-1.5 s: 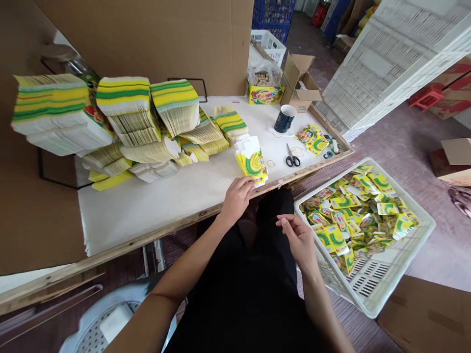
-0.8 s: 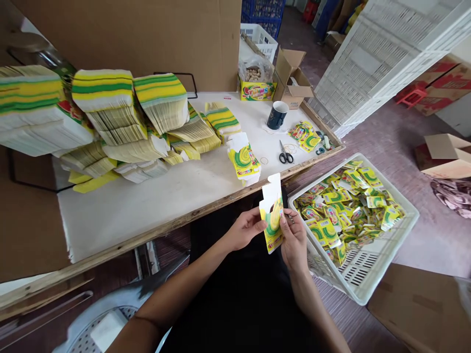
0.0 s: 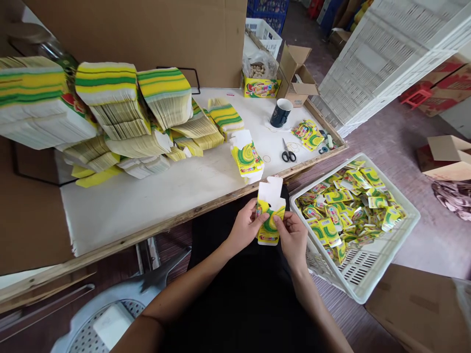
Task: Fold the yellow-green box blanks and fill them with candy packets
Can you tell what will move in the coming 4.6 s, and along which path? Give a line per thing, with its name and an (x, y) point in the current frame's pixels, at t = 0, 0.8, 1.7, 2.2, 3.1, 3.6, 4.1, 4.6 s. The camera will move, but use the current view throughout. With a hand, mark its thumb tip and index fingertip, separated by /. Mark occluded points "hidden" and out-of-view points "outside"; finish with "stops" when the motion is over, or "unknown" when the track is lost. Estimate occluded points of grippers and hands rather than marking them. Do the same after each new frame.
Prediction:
yellow-green box blank: (270, 214) (272, 232) (274, 231) hidden hidden hidden hidden hidden
yellow-green box blank: (247, 156) (247, 156) (247, 156) (247, 156) (274, 208) (266, 211) (270, 208) (275, 216)
left hand: (272, 214)/(267, 202) (275, 234)/(274, 209) (276, 232)/(275, 208) (251, 181)/(240, 171) (265, 212)/(276, 197) (261, 210)/(276, 202) (267, 205)/(270, 201) (272, 220)/(271, 201)
right hand: (274, 216)/(276, 217) (288, 219)/(284, 210) (284, 217)/(282, 209) (327, 214)/(332, 211) (282, 216)/(286, 209) (274, 216)/(273, 211) (273, 215)/(274, 218) (284, 218)/(286, 203)

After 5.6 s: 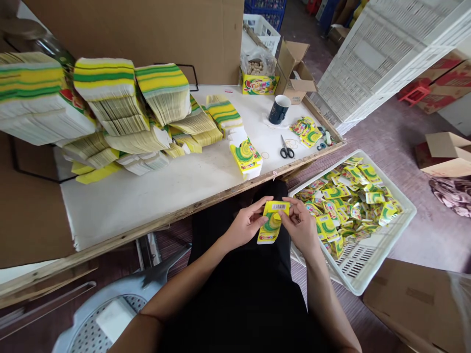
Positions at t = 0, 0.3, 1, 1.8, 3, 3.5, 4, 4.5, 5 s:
yellow-green box blank: (245, 153) (245, 153) (246, 153) (274, 198) (268, 200) (272, 199) (275, 212) (276, 221) (269, 218)
left hand: (273, 218)/(273, 197) (274, 218)/(273, 198) (256, 179)/(249, 152) (261, 205)/(257, 173) (265, 196)/(268, 193) (272, 210)/(260, 191) (272, 223)/(271, 197) (272, 231)/(271, 199) (266, 222)/(272, 200)
right hand: (279, 212)/(282, 202) (276, 213)/(282, 201) (321, 209)/(325, 206) (284, 210)/(289, 201) (270, 210)/(273, 212) (280, 207)/(282, 202) (283, 212)/(282, 199) (288, 210)/(285, 203) (275, 213)/(277, 201)

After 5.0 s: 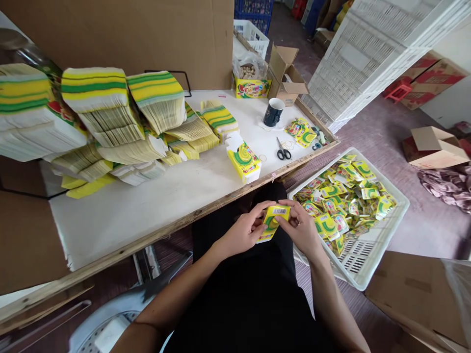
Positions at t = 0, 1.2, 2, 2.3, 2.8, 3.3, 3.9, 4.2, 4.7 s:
yellow-green box blank: (243, 157) (244, 157) (277, 205) (273, 209) (272, 205) (275, 207) (278, 229) (276, 222) (279, 226)
left hand: (270, 226)/(274, 203) (251, 180)/(255, 171) (269, 211)/(268, 191) (271, 215)/(279, 201) (272, 208)/(273, 203) (271, 215)/(261, 193) (277, 228)/(277, 209) (274, 223)/(276, 206) (278, 223)/(275, 204)
right hand: (278, 216)/(279, 204) (296, 208)/(294, 206) (287, 208)/(283, 206) (280, 212)/(277, 210) (276, 213)/(276, 213) (278, 214)/(282, 198) (290, 214)/(282, 211) (282, 219)/(281, 207) (282, 213)/(281, 208)

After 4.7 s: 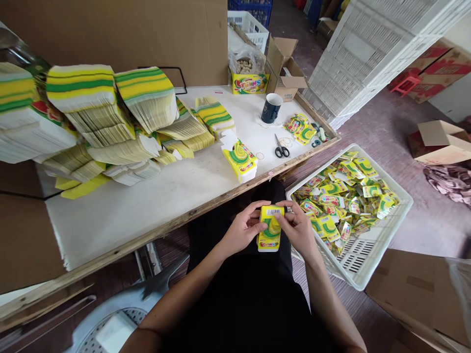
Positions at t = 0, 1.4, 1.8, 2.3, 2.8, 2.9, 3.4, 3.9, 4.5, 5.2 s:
yellow-green box blank: (239, 155) (277, 207) (265, 209) (263, 208) (273, 206) (272, 206) (275, 225) (275, 227) (273, 224) (320, 199)
left hand: (271, 224)/(269, 204) (260, 220)/(262, 195) (259, 208)/(273, 199) (261, 204)/(267, 200) (271, 213)/(262, 196) (271, 215)/(259, 193) (273, 236)/(269, 214) (274, 231)/(270, 202) (275, 225)/(271, 202) (270, 219)/(266, 200)
right hand: (276, 213)/(276, 207) (280, 212)/(280, 207) (273, 212)/(275, 205) (272, 211)/(273, 207) (274, 210)/(280, 206) (276, 209)/(284, 199) (283, 215)/(281, 209) (287, 211)/(284, 202) (274, 216)/(276, 201) (329, 199)/(332, 193)

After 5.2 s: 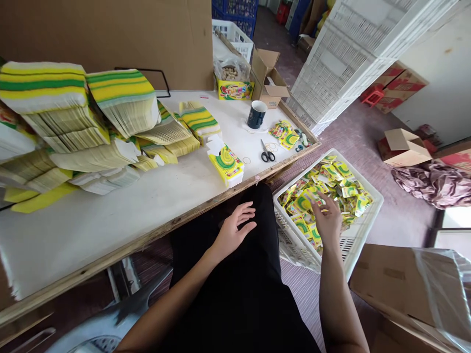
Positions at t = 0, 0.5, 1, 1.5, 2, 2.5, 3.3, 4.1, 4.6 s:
yellow-green box blank: (225, 160) (225, 160) (225, 160) (251, 192) (260, 210) (249, 214) (258, 209) (257, 223) (258, 225)
left hand: (257, 222)/(252, 204) (228, 187)/(227, 182) (240, 180)/(237, 166) (240, 213)/(248, 202) (248, 219)/(251, 201) (247, 221)/(259, 205) (255, 220)/(247, 194) (258, 226)/(259, 205) (260, 226)/(257, 204)
right hand: (311, 201)/(314, 194) (287, 196)/(287, 192) (281, 206)/(279, 205) (278, 203)/(262, 202) (267, 216)/(274, 206) (257, 217)/(257, 207) (263, 217)/(269, 197) (279, 209)/(271, 206) (261, 216)/(265, 207)

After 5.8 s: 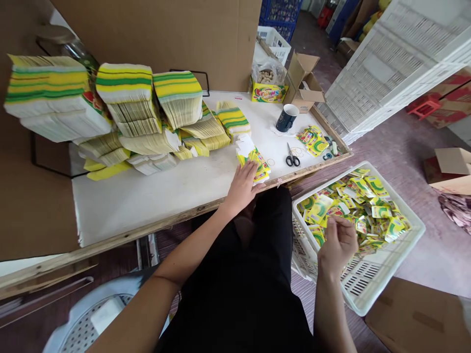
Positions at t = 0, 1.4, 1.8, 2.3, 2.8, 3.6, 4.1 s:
yellow-green box blank: (252, 161) (275, 210) (283, 214) (283, 236) (280, 232) hidden hidden
left hand: (266, 186)/(262, 165) (276, 211)/(277, 205) (282, 229)/(278, 201) (284, 237)/(283, 211) (283, 233)/(281, 208) (262, 182)/(264, 170) (257, 181)/(260, 172)
right hand: (332, 218)/(335, 219) (282, 220)/(282, 220) (286, 223)/(293, 204) (299, 220)/(294, 208) (283, 223)/(287, 211) unknown

